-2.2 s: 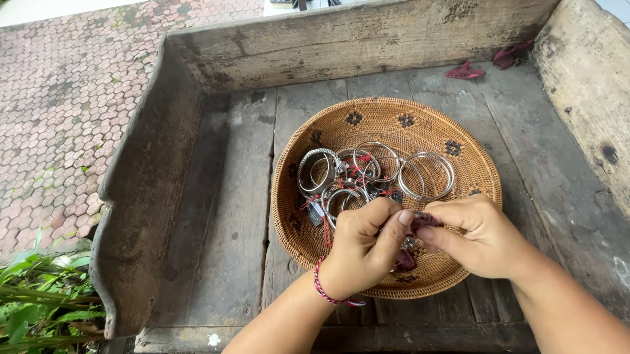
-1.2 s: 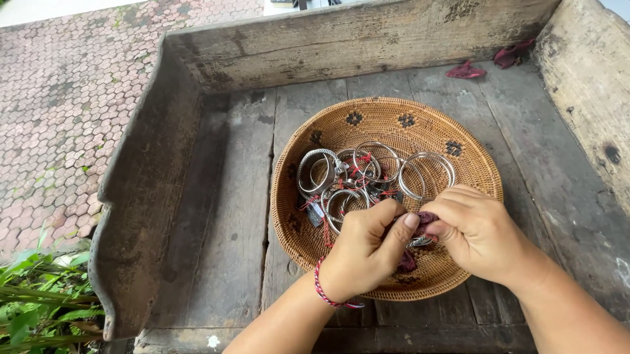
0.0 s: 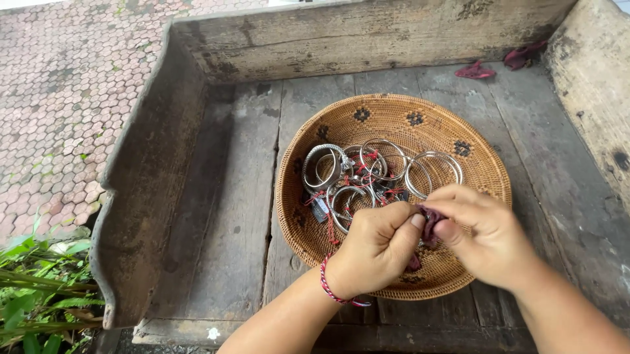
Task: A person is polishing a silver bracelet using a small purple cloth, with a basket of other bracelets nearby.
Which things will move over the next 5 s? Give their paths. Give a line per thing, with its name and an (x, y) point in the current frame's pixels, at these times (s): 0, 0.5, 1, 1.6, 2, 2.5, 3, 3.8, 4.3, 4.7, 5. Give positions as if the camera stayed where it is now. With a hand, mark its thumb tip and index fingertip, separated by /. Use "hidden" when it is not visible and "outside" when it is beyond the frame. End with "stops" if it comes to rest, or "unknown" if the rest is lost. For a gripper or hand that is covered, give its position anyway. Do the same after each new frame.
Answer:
twisted silver bracelet: (419, 225) (426, 230) (425, 220) (427, 221) (427, 222) (417, 210) (422, 212) (407, 213) (415, 216) (413, 218) (411, 219)
small purple polishing cloth: (431, 221) (438, 217) (428, 220) (425, 214) (425, 211) (435, 208) (445, 207) (443, 206) (442, 213) (449, 209) (440, 215)
left hand: (421, 218)/(413, 243) (419, 221)/(407, 245) (412, 213)/(414, 233) (417, 225)/(415, 237) (417, 228)/(420, 233) (427, 221)/(419, 196) (446, 241)/(440, 267) (435, 226)/(427, 252) (435, 228)/(426, 248) (437, 235)/(420, 255) (435, 233)/(426, 253)
right hand: (439, 229)/(422, 210) (452, 216)/(424, 218) (435, 216)/(428, 206) (438, 213)/(427, 212) (440, 205)/(452, 233) (447, 208)/(454, 226) (462, 209)/(441, 223) (447, 208)/(451, 226) (437, 219)/(428, 208) (446, 218)/(441, 183) (443, 221)/(433, 202)

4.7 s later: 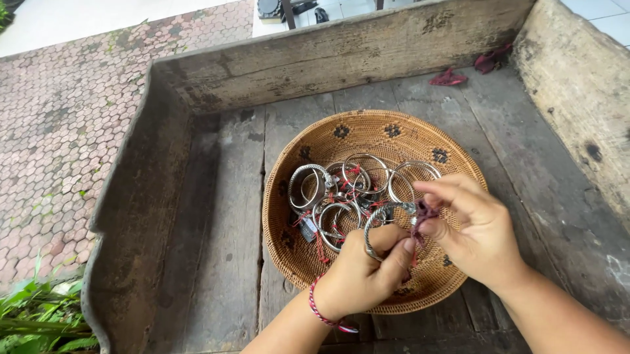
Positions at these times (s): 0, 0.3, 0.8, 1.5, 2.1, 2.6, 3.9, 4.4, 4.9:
small purple polishing cloth: (424, 218) (417, 225) (427, 216) (436, 208) (421, 228) (418, 217) (418, 219) (412, 221) (420, 216)
left hand: (415, 245)/(401, 267) (412, 244)/(406, 264) (402, 232)/(394, 258) (406, 236)/(392, 258) (411, 241)/(392, 262) (413, 245)/(387, 264) (409, 240)/(392, 261) (402, 230)/(402, 240) (402, 230)/(400, 251)
right hand: (422, 227)/(415, 194) (419, 231)/(410, 213) (437, 224)/(424, 207) (439, 209)/(417, 200) (421, 227)/(416, 231) (424, 226)/(416, 228) (418, 226)/(421, 215) (416, 226)/(417, 217) (413, 232)/(415, 209)

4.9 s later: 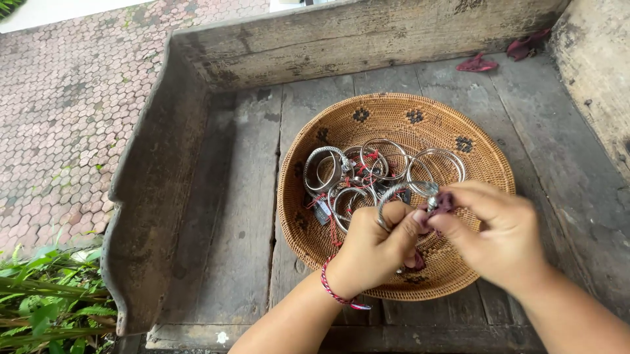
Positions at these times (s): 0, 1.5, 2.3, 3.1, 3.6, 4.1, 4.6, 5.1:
twisted silver bracelet: (407, 208) (433, 220) (426, 218) (419, 230) (421, 231) (428, 234) (410, 213) (400, 214)
small purple polishing cloth: (441, 205) (432, 202) (448, 198) (424, 210) (428, 204) (442, 201) (437, 219) (430, 211)
left hand: (422, 217)/(417, 239) (429, 234)/(415, 234) (432, 239)/(410, 246) (416, 213)/(401, 236) (412, 213)/(396, 238) (416, 231)/(422, 239) (422, 218)/(410, 230) (419, 215)/(400, 229)
right hand: (433, 220)/(437, 196) (433, 215)/(435, 219) (446, 201)/(447, 200) (430, 211)/(419, 197) (430, 211)/(419, 187) (443, 210)/(423, 199) (439, 222)/(444, 213) (428, 251)/(437, 208)

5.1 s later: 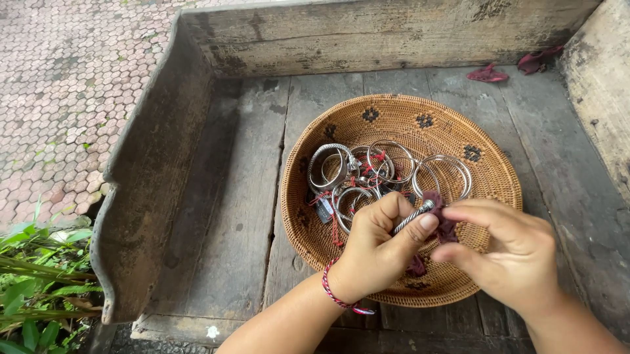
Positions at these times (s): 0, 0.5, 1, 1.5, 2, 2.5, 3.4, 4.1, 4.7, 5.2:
twisted silver bracelet: (412, 217) (413, 214) (431, 218) (447, 224) (437, 237) (434, 220) (435, 214) (424, 231) (434, 234) (431, 228)
small purple polishing cloth: (441, 216) (460, 203) (445, 224) (470, 216) (448, 234) (445, 219) (445, 220) (447, 230) (431, 210) (437, 218)
left hand: (432, 219)/(411, 232) (432, 222)/(430, 223) (418, 212)/(426, 230) (432, 228)/(440, 229) (410, 247)/(438, 234) (409, 228)/(433, 217) (420, 218)/(425, 218) (441, 231)/(439, 242) (436, 220)/(427, 239) (437, 222)/(433, 240)
right hand: (436, 256)/(448, 213) (488, 212)/(486, 197) (463, 238)/(461, 233) (485, 214)/(474, 203) (456, 230)/(450, 228) (450, 220)/(439, 203) (461, 215)/(447, 210) (452, 229)/(441, 216) (444, 217)/(437, 210) (448, 227)/(445, 218)

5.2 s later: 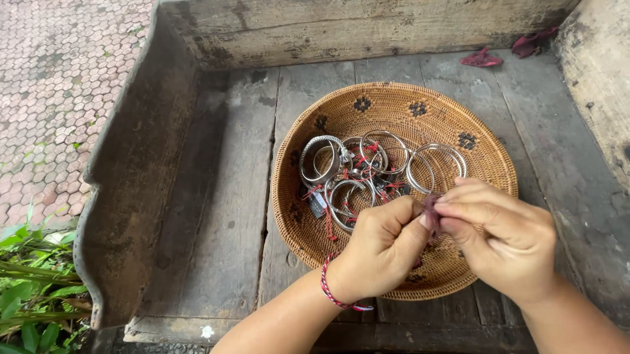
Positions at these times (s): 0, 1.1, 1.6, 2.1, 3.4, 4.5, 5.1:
twisted silver bracelet: (425, 223) (434, 226) (422, 218) (425, 220) (430, 211) (432, 221) (417, 222)
small purple polishing cloth: (431, 213) (448, 203) (435, 213) (436, 209) (441, 202) (459, 197) (474, 181)
left hand: (430, 217)/(427, 236) (428, 232)/(410, 245) (426, 222)/(410, 241) (412, 216)/(409, 233) (425, 218)/(414, 239) (406, 209)/(409, 228) (405, 194)/(398, 220)
right hand: (442, 222)/(440, 213) (461, 200)/(449, 192) (447, 212)/(436, 209) (449, 213)/(448, 200) (452, 199)/(446, 189) (471, 209)/(446, 198) (468, 194)/(461, 180)

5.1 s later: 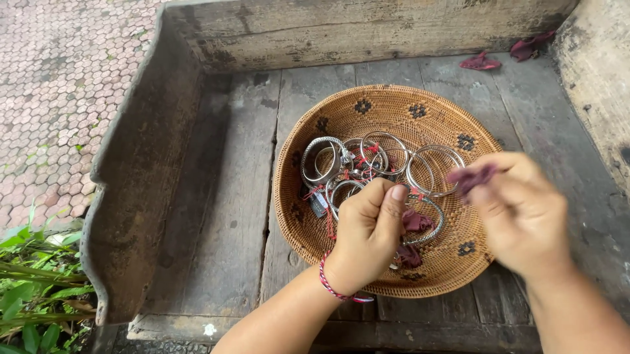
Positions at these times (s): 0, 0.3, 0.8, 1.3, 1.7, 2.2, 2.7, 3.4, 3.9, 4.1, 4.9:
twisted silver bracelet: (414, 219) (422, 226) (412, 222) (418, 228) (422, 226) (419, 223) (427, 209) (429, 219) (435, 222) stops
small purple polishing cloth: (471, 180) (431, 211) (421, 213) (458, 189) (429, 210) (424, 207) (443, 197) (431, 211) (437, 213) (437, 212) (445, 212)
left hand: (403, 192)/(396, 218) (418, 204)/(404, 229) (409, 197)/(404, 222) (412, 202)/(396, 229) (416, 202)/(407, 227) (408, 198)/(398, 225) (408, 203)/(413, 211) (427, 217)/(420, 233) (429, 220)/(424, 233) (430, 220)/(411, 239) (433, 221)/(412, 240)
right hand: (465, 192)/(458, 178) (436, 214)/(434, 208) (434, 217)/(431, 199) (471, 178)/(453, 182) (433, 216)/(431, 207) (428, 216)/(424, 190) (453, 198)/(453, 183) (446, 207)/(436, 197) (443, 214)/(438, 200) (444, 211)/(439, 205) (453, 207)/(444, 208)

